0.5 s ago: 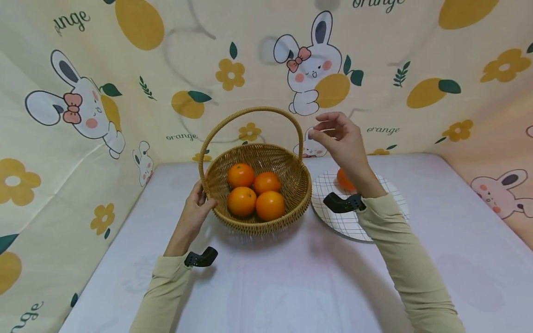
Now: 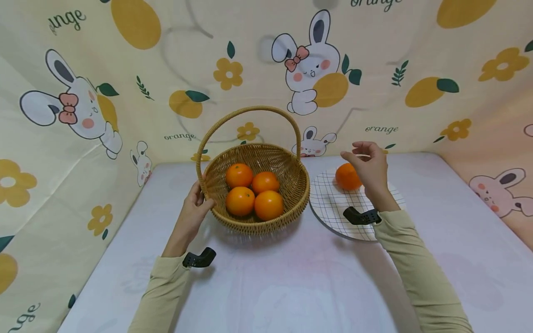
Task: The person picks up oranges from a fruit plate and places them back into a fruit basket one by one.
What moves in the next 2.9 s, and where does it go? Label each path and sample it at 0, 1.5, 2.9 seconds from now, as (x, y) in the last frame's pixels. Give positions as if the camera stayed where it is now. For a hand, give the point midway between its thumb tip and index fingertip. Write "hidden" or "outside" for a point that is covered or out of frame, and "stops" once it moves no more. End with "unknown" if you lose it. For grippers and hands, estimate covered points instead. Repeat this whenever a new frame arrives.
orange: (348, 177) (349, 169) (254, 169)
right hand: (352, 148) (356, 165) (260, 165)

